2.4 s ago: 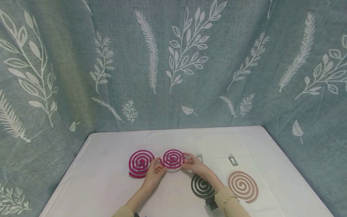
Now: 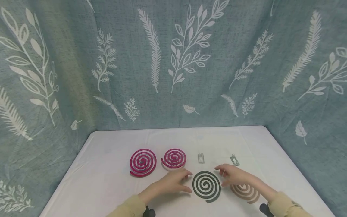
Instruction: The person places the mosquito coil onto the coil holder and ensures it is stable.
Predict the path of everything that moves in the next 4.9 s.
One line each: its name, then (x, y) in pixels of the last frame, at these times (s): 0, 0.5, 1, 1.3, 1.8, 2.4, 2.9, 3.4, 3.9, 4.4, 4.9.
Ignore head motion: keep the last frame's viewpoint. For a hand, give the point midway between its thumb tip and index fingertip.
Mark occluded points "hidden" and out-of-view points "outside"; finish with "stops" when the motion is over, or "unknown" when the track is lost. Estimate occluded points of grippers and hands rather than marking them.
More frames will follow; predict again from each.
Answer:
dark green mosquito coil: (207, 186) (206, 185) (206, 182) (206, 182) (205, 181) (203, 177) (203, 166) (205, 154) stops
left hand: (185, 180) (189, 185) (187, 177) (187, 177) (187, 177) (186, 174) (186, 163) (186, 151) (185, 150) (186, 150) (188, 151)
right hand: (210, 175) (208, 180) (209, 181) (208, 180) (205, 178) (205, 173) (208, 164) (210, 154) stops

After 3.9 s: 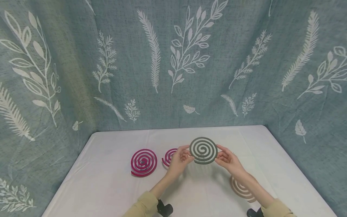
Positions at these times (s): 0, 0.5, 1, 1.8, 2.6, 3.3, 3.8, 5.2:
left hand: (185, 150) (187, 149) (188, 151) (188, 154) (186, 155) (187, 158) stops

